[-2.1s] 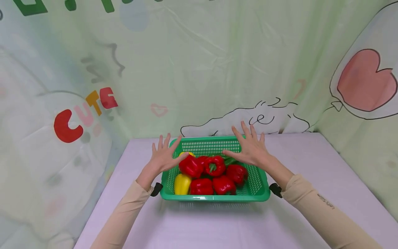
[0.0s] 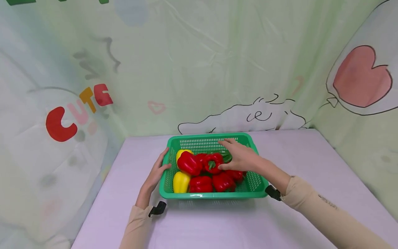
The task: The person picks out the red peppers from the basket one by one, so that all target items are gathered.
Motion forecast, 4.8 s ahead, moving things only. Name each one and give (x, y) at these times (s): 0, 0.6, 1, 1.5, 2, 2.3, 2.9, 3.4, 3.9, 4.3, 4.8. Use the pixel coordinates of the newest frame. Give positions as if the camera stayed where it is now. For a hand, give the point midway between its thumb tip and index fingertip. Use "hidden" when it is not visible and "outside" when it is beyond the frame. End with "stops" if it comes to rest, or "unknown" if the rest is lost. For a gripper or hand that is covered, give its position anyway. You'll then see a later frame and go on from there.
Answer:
red bell pepper: (213, 163) (212, 163) (211, 163) (214, 160) (227, 136) (241, 127) (263, 131) (268, 145) (269, 146) stops
right hand: (228, 154) (221, 162) (222, 163) (224, 161) (238, 139) (252, 128) (275, 130) (281, 144) (282, 145) (283, 147) (283, 143)

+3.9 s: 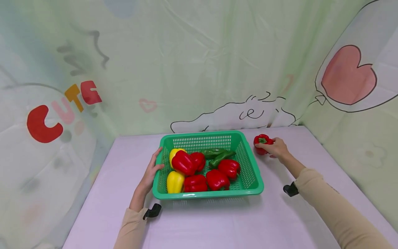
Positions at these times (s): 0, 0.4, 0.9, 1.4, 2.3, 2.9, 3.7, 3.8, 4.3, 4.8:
red bell pepper: (183, 163) (183, 163) (183, 163) (183, 163) (183, 163) (183, 162) (190, 162) (191, 161) (200, 151) (225, 140)
right hand: (274, 143) (275, 144) (275, 140) (254, 134) (198, 150) (190, 156) (196, 153) (196, 153) (211, 148) (235, 138)

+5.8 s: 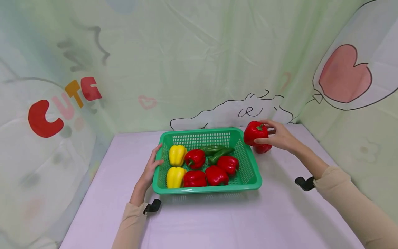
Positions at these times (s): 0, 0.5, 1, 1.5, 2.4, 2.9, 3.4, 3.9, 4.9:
red bell pepper: (256, 133) (270, 147) (273, 158) stops
right hand: (266, 132) (282, 145) (283, 156) (283, 156) (283, 154) (285, 151) (280, 144) (259, 142) (230, 156)

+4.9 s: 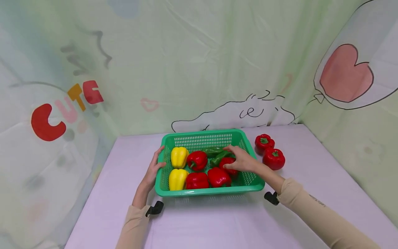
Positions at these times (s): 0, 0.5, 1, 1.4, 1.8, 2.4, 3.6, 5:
red bell pepper: (229, 165) (228, 165) (227, 165) (227, 165) (226, 164) (226, 160) (228, 153) (248, 145)
right hand: (232, 157) (232, 161) (232, 163) (234, 167) (235, 163) (233, 159) (237, 149) (256, 141)

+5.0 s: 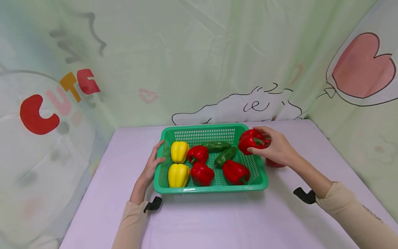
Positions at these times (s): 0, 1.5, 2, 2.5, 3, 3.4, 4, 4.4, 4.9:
red bell pepper: (252, 142) (286, 161) (287, 171) (286, 176) (286, 178) stops
right hand: (261, 139) (295, 158) (294, 169) (292, 174) (291, 176) (293, 175) (277, 162) (251, 163) (223, 169)

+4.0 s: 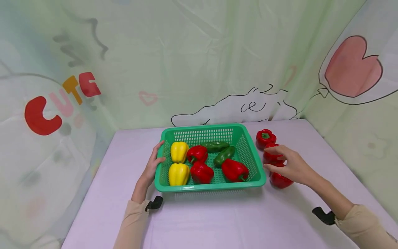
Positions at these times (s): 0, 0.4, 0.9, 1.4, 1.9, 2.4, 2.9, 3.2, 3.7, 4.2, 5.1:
red bell pepper: (202, 173) (202, 173) (202, 173) (202, 171) (202, 168) (205, 165) (205, 170) (204, 170) (206, 166) (208, 165) (214, 154)
right hand: (274, 159) (249, 161) (222, 167) (210, 170) (211, 167) (215, 158) (213, 165) (213, 166) (212, 159) (215, 159) (221, 153)

